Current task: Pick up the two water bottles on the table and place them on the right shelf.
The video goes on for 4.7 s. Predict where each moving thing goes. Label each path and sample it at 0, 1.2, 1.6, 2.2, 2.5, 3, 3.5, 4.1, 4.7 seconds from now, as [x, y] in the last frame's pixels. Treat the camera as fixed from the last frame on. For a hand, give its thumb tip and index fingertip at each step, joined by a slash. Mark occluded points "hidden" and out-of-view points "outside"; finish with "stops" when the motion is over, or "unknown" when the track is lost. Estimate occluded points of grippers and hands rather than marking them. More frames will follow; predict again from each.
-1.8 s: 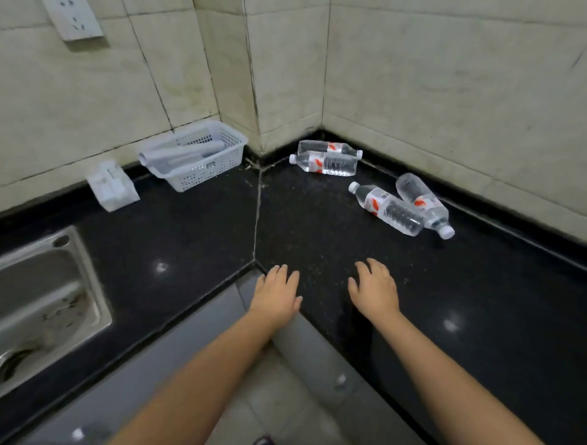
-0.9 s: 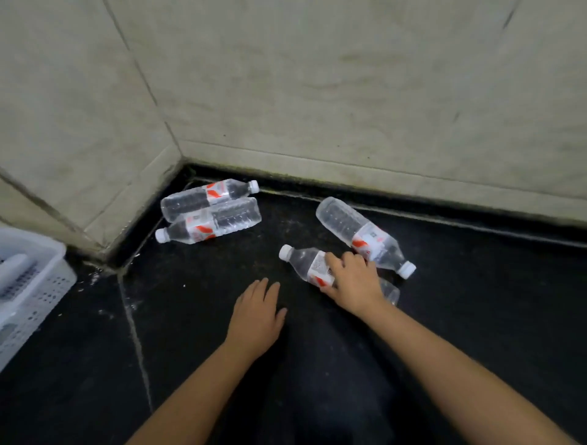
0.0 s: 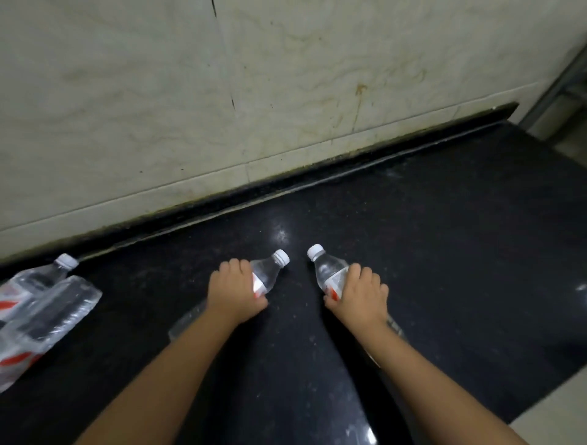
clear water bottle with white cap: [353, 298] outside outside outside outside outside outside outside outside
clear water bottle with white cap: [231, 295] outside outside outside outside outside outside outside outside
left hand: [262, 303]/[242, 276] outside outside outside outside outside outside outside outside
right hand: [325, 311]/[349, 288] outside outside outside outside outside outside outside outside

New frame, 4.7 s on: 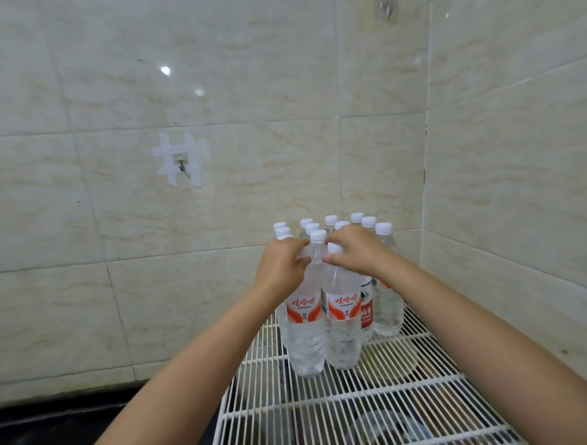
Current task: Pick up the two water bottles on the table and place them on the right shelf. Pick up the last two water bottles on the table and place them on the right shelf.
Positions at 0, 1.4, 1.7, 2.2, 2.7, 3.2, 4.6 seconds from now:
clear water bottle with white cap: [342, 307] [329, 299] stops
clear water bottle with white cap: [304, 309] [292, 300] stops
left hand: [306, 252]/[308, 237] [241, 276]/[239, 255] [74, 436]/outside unknown
right hand: [320, 253]/[326, 247] [297, 255]/[300, 247] [140, 387]/[152, 371] unknown

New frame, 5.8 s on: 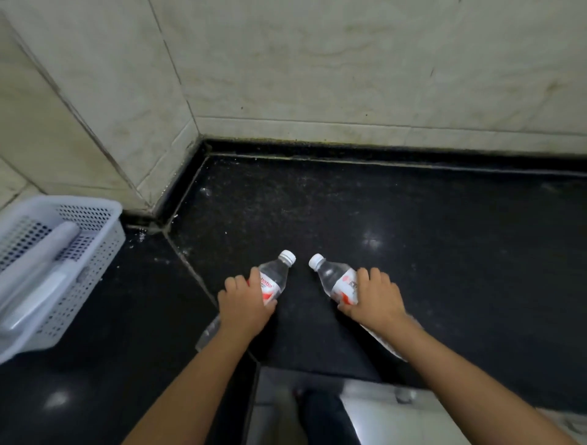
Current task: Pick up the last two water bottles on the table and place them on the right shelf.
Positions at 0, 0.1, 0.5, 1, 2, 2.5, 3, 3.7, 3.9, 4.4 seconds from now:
clear water bottle with white cap: [362, 303] [382, 328] outside hidden hidden outside outside outside outside outside
clear water bottle with white cap: [248, 299] [260, 326] [506, 298] hidden hidden outside outside hidden hidden outside
left hand: [275, 296]/[251, 265] [284, 313]/[256, 285] [552, 311]/[518, 252] unknown
right hand: [335, 299]/[356, 274] [357, 325]/[380, 302] outside unknown

